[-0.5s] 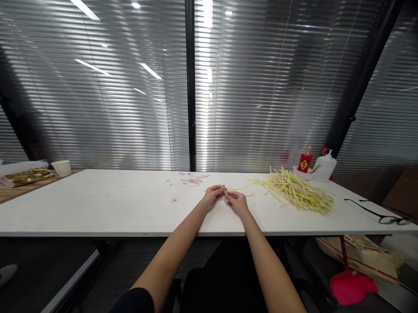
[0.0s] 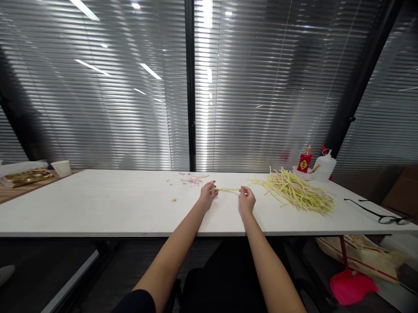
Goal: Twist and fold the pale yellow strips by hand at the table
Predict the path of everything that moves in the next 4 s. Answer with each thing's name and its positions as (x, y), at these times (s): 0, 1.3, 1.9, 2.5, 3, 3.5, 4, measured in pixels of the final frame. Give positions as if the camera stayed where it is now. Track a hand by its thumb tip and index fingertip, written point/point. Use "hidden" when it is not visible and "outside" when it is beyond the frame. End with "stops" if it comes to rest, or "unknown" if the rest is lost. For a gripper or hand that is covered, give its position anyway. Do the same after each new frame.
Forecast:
left hand: (216, 182)/(215, 182) (228, 192)/(228, 189) (227, 191)/(231, 196) (230, 198)/(227, 202) (229, 197)/(231, 202) (230, 196)/(232, 203) (232, 197)/(228, 205)
right hand: (242, 188)/(240, 187) (227, 195)/(224, 195) (225, 197)/(224, 197) (230, 190)/(230, 192) (229, 192)/(230, 195) stops

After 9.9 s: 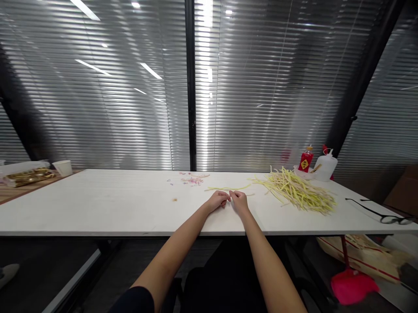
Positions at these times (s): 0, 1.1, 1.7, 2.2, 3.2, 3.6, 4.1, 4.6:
left hand: (229, 197)/(229, 202) (228, 195)/(227, 200) (229, 195)/(229, 201) (228, 194)/(228, 199) (221, 195)/(224, 195) (223, 194)/(226, 194) (227, 195)/(229, 197) (228, 197)/(229, 200)

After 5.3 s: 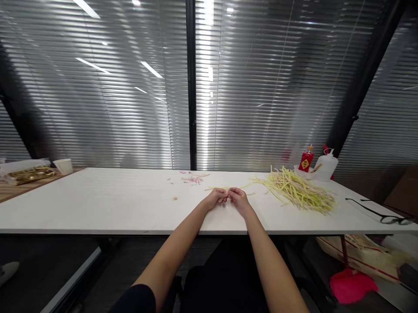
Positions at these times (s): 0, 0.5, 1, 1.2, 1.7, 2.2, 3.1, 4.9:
folded pale paper strip: (227, 194) (228, 195) (228, 194) (228, 195) (228, 204) (228, 204) (229, 199) hidden
pale cream paper strip: (250, 194) (250, 194) (250, 194) (250, 194) (250, 194) (250, 194) (250, 194) (232, 190)
left hand: (228, 196)/(227, 199) (228, 197)/(228, 199) (229, 196)/(229, 198) (228, 199)/(227, 200) (227, 207)/(227, 208) (227, 208)/(228, 209) (228, 199)/(229, 201) (222, 193)/(221, 188)
right hand: (229, 192)/(229, 190) (229, 193)/(228, 195) (230, 192)/(229, 193) (229, 195)/(229, 196) (228, 205)/(229, 204) (227, 205)/(228, 205) (230, 196)/(230, 196) (243, 188)/(240, 187)

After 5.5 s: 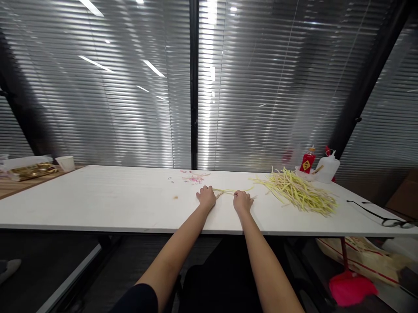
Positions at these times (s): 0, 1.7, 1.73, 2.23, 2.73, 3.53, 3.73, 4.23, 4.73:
pale cream paper strip: (227, 192) (224, 176) (225, 176) (227, 175) (231, 170) (235, 171) (235, 172) stops
yellow paper strip: (227, 190) (228, 177) (230, 179) (253, 195) stops
left hand: (214, 192)/(213, 190) (211, 186)/(212, 181) (212, 187)/(213, 182) (216, 185)/(217, 181) (222, 184)/(221, 178) (229, 192)/(228, 189) (230, 193)/(230, 190) (230, 195)/(232, 193) (230, 196)/(232, 195)
right hand: (237, 194)/(234, 195) (236, 188)/(238, 188) (236, 188)/(237, 189) (238, 187)/(235, 190) (237, 189)/(235, 187) (232, 189)/(232, 187) (231, 189)/(232, 188) (230, 190)/(230, 188) (229, 191)/(228, 190)

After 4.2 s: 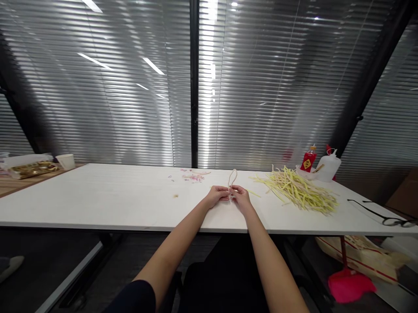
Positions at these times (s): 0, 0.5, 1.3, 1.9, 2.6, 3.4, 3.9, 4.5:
pale cream paper strip: (234, 171) (235, 173) (234, 178) (237, 185) (237, 189) (236, 193) stops
left hand: (230, 193)/(232, 191) (230, 194)/(233, 193) (231, 194)/(230, 199) stops
right hand: (230, 188)/(230, 187) (229, 189)/(228, 188) (229, 190)/(229, 193) (232, 186)/(231, 189) (236, 184)/(235, 188) (243, 183)/(239, 187) (244, 183)/(241, 186) (246, 183)/(243, 186)

